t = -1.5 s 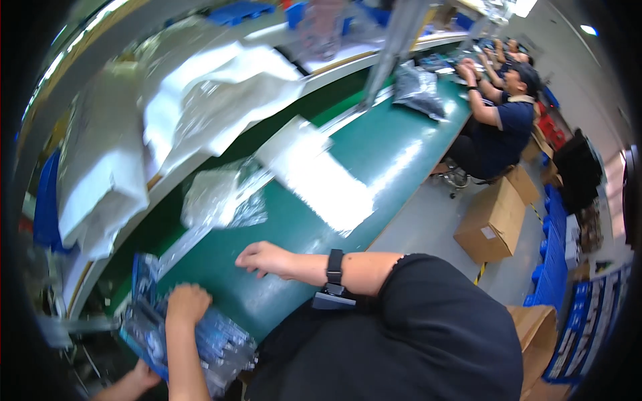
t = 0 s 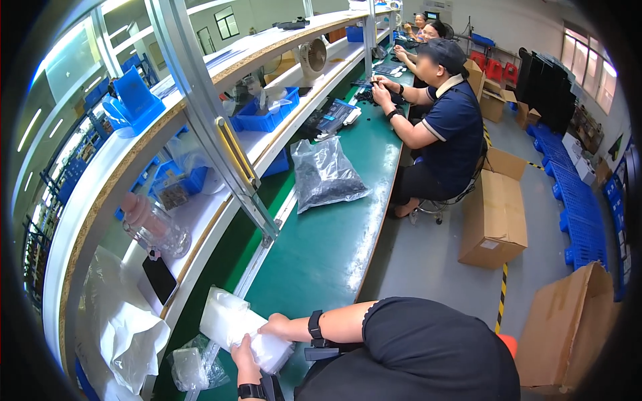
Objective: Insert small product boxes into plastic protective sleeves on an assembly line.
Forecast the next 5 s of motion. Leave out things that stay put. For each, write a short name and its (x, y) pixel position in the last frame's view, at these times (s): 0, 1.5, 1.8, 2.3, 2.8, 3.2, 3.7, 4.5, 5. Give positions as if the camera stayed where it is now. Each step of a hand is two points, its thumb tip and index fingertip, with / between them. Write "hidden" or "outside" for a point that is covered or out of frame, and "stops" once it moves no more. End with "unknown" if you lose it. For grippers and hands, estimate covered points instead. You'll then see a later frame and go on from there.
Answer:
stack of clear plastic sleeves: (263, 345) (282, 353) (289, 357) (285, 356) (284, 350) (285, 349) (284, 351) (282, 351) (277, 357)
left hand: (247, 335)/(245, 334) (277, 345)/(282, 337) (288, 354)/(291, 345) (278, 376)/(278, 373) outside outside (253, 389)/(245, 389) outside outside
right hand: (258, 330)/(268, 330) (284, 334)/(280, 332) (292, 339)/(290, 339) (296, 342)/(289, 339) (293, 334)/(291, 331) (293, 334)/(292, 331) (290, 336)/(290, 332) (293, 341)/(290, 335) (287, 345)/(281, 341)

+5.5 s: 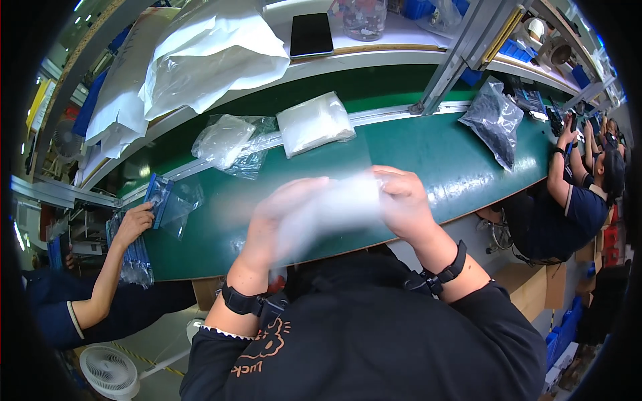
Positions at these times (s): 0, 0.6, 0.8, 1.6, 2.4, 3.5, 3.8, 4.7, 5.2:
stack of clear plastic sleeves: (331, 209) (333, 209) (329, 211) (311, 209) (223, 209) hidden hidden hidden hidden
loose clear bag of sleeves: (232, 143) (232, 143) (232, 143) (228, 150) (217, 217) (202, 223) (183, 231) (111, 138) hidden
large white sack: (122, 95) (122, 95) (122, 95) (122, 95) (122, 95) (122, 95) (122, 95) (120, 90) (143, 76)
left hand: (314, 212)/(319, 186) (331, 213)/(330, 197) (321, 210)/(322, 197) (249, 166)/(248, 166) (243, 216)/(243, 215) (185, 202)/(188, 202) (209, 193)/(213, 190) (112, 115)/(100, 116) (99, 84)/(105, 94)
right hand: (354, 197)/(347, 182) (371, 184)/(351, 165) (353, 191)/(336, 185) (321, 210)/(324, 197) (238, 202)/(231, 208) (304, 196)/(309, 160) (228, 227)/(211, 196) (141, 101)/(119, 104) (145, 102)/(141, 80)

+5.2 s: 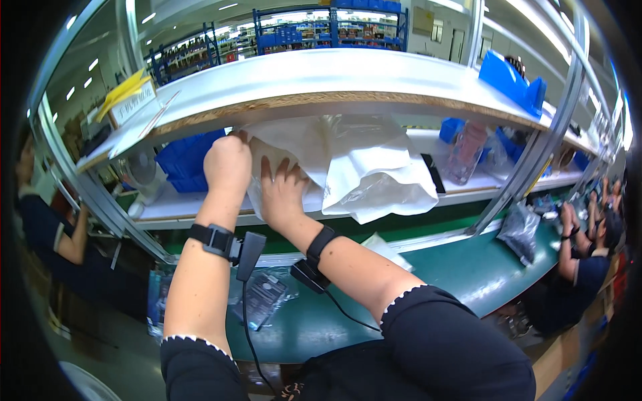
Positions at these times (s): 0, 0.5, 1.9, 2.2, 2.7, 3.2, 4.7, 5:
wrapped white pack of sleeves: (386, 253) (386, 253) (299, 289) (288, 265) (277, 181) hidden hidden hidden
left hand: (247, 136)/(244, 150) (252, 156)/(243, 163) (268, 269)/(291, 264) (233, 211)/(222, 211) (236, 171)/(226, 173) (249, 181)/(240, 185) (484, 358)/(485, 351) (494, 381)/(492, 378)
right hand: (274, 180)/(277, 157) (275, 158)/(281, 145) (342, 279)/(321, 293) (327, 262)/(313, 259) (306, 176)/(300, 178) (246, 169)/(242, 167) unknown

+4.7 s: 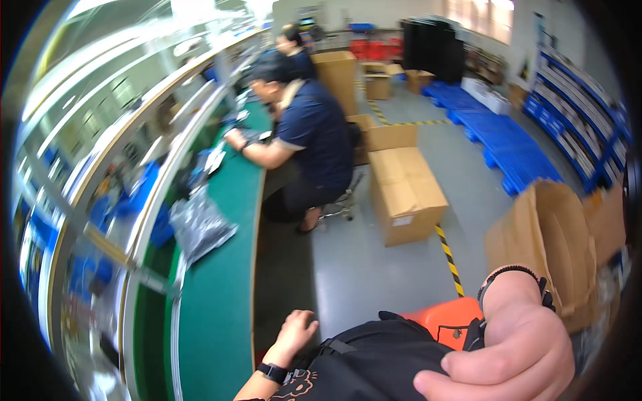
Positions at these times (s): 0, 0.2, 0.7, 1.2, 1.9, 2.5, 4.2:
orange plastic stool: (449, 321) (449, 321) (449, 321) (449, 321) (462, 332) (486, 307) (393, 377)
left hand: (316, 326)/(311, 318) (364, 298)/(363, 293) (355, 254)/(352, 253) (436, 221)/(433, 220) (463, 210)/(460, 209) (467, 219)/(464, 221) unknown

